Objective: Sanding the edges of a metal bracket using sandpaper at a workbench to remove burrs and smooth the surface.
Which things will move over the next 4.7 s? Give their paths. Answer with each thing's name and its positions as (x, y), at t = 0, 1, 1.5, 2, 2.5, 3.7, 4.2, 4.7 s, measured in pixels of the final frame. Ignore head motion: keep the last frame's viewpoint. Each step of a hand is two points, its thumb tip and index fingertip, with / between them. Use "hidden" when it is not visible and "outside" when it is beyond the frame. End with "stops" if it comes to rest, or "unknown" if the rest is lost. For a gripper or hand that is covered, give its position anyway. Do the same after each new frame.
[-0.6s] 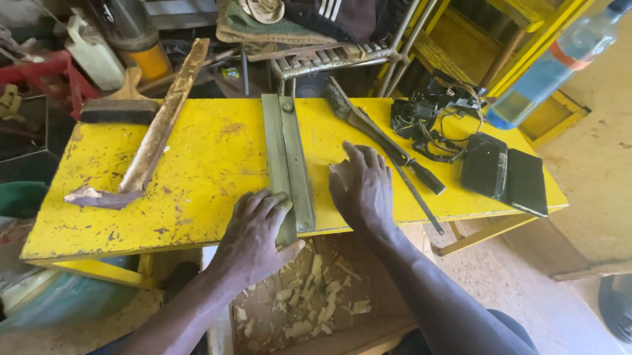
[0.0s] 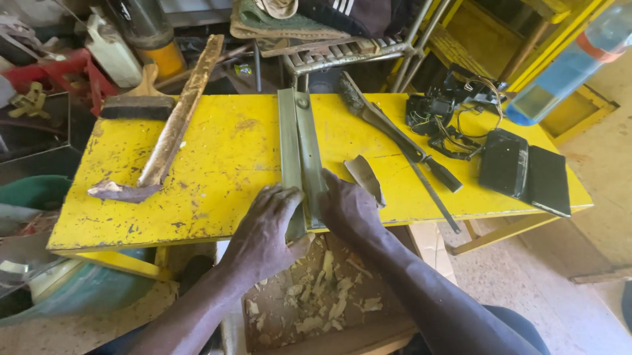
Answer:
long grey metal angle bracket: (290, 163) (292, 158) (289, 153) (288, 153) (291, 153) (297, 154) stops
left hand: (315, 236)/(301, 194) (309, 230)/(300, 188) (309, 229)/(297, 186) (309, 229)/(298, 188) (311, 230)/(300, 185) (314, 233)/(297, 176) (313, 232)/(304, 183) (314, 226)/(309, 198)
right hand: (324, 198)/(321, 173) (323, 187)/(322, 171) (326, 191)/(312, 172) (305, 195)/(299, 188) (307, 198)/(300, 191) (319, 190)/(309, 180) (313, 193)/(303, 180) (312, 195)/(303, 181)

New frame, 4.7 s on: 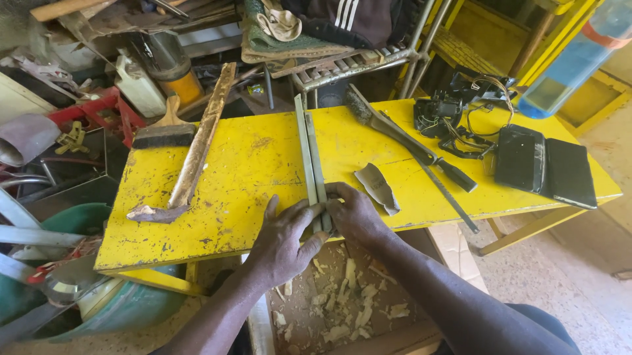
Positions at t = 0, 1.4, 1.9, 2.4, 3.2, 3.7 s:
piece of brown sandpaper: (377, 187) (377, 187) (371, 181) (345, 183) (335, 189) (333, 190)
left hand: (330, 235)/(324, 209) (342, 238)/(327, 206) (336, 231)/(326, 205) (330, 220)/(319, 195) (330, 219)/(318, 199) (319, 212)/(315, 205)
right hand: (327, 205)/(317, 193) (332, 205)/(324, 187) (373, 198)/(369, 187) (347, 198)/(347, 187) (322, 210)/(328, 190) (327, 203)/(329, 196)

